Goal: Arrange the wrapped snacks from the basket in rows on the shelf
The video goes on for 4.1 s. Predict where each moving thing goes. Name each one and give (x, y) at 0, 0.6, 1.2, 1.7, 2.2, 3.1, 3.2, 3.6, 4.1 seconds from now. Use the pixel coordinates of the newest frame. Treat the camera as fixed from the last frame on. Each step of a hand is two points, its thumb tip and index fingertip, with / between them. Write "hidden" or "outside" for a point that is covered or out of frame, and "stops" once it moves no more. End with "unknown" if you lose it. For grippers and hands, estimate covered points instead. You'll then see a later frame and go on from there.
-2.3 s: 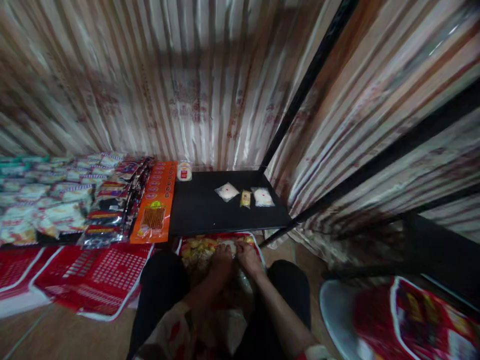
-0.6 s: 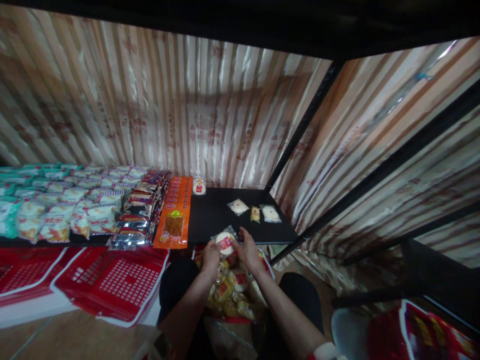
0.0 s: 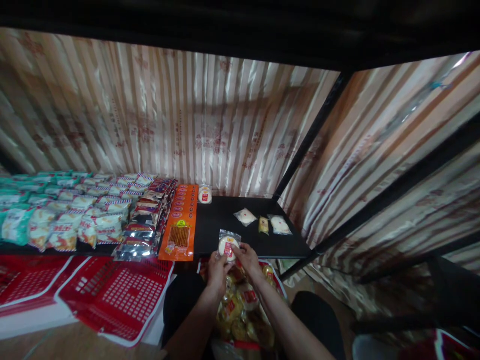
round white cake packet with red label: (229, 246) (221, 232) (214, 214) (210, 207) (208, 202) (207, 200) stops
left hand: (227, 256)/(224, 252) (215, 240)/(214, 237) (208, 219)/(206, 218) (204, 211)/(202, 210) (202, 207)/(200, 206) (200, 203)/(200, 202) stops
right hand: (233, 246)/(235, 245) (226, 232)/(224, 233) (218, 215)/(217, 215) (215, 208)/(214, 208) (212, 203)/(212, 204) (211, 201)/(212, 201) stops

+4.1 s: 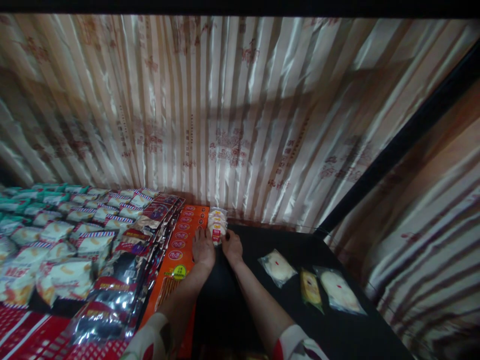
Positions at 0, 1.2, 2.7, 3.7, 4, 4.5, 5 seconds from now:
left hand: (209, 238)/(208, 230) (219, 320)/(218, 317) outside outside outside outside outside/(234, 332)
right hand: (224, 235)/(226, 232) (228, 315)/(224, 305) outside outside outside outside outside

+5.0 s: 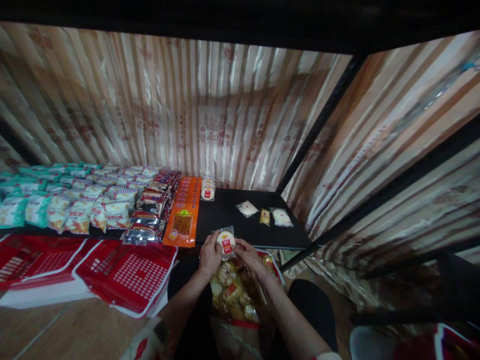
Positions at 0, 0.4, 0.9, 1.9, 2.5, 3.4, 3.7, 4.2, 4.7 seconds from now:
round white cake packet with red label: (226, 243) (220, 234) (216, 223) (212, 208) (210, 201) (209, 198) stops
left hand: (217, 244)/(220, 230) (212, 232)/(209, 220) (207, 224)/(209, 220) (207, 213)/(207, 207) (208, 208)/(207, 202) (207, 204)/(207, 198) (207, 204)/(208, 198) (209, 208)/(209, 201) (211, 224)/(214, 223)
right hand: (231, 246)/(230, 242) (225, 236)/(223, 238) (222, 224)/(219, 224) (218, 209)/(217, 208) (216, 203)/(216, 201) (214, 199)/(214, 197) (214, 199)/(214, 197) (215, 204)/(218, 200) (219, 221)/(216, 219)

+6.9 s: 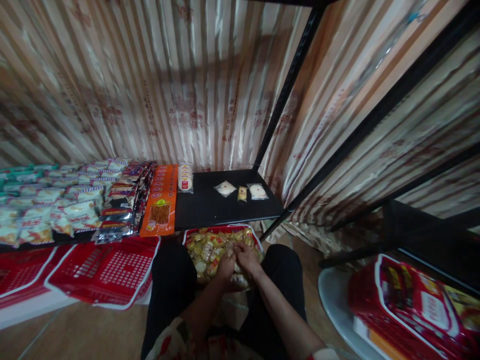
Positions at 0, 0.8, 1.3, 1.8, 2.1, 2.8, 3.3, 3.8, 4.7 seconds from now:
round white cake packet with red label: hidden (219, 248) (202, 228) (194, 217) (192, 211) (189, 199) (188, 194) (188, 190) (187, 188)

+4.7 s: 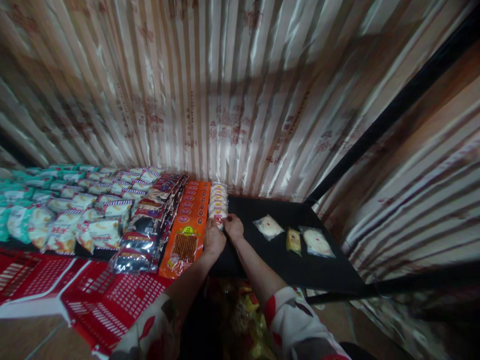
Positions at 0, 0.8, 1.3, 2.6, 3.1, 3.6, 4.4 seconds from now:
left hand: (217, 231)/(217, 218) (237, 262)/(242, 251) outside/(280, 359) outside outside outside/(297, 359) (273, 348)/(273, 333)
right hand: (225, 219)/(225, 217) (248, 242)/(245, 237) unknown

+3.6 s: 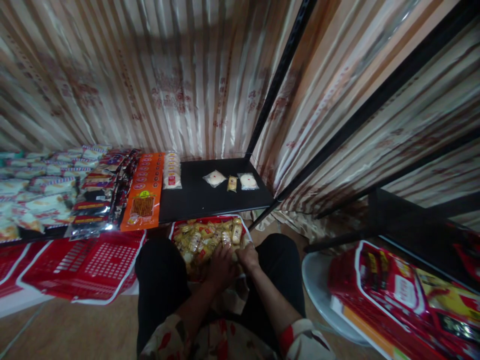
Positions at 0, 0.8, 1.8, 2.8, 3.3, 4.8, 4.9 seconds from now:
round white cake packet with red label: hidden (217, 242) (202, 244) (187, 220) (180, 204) (173, 186) (173, 186)
left hand: (233, 267)/(234, 250) (218, 248)/(220, 242) unknown
right hand: (240, 250)/(244, 243) (225, 254)/(221, 238) (212, 243)/(216, 232) (192, 220)/(195, 218) (183, 205)/(186, 204) (180, 187)/(180, 185) (180, 187)/(180, 184)

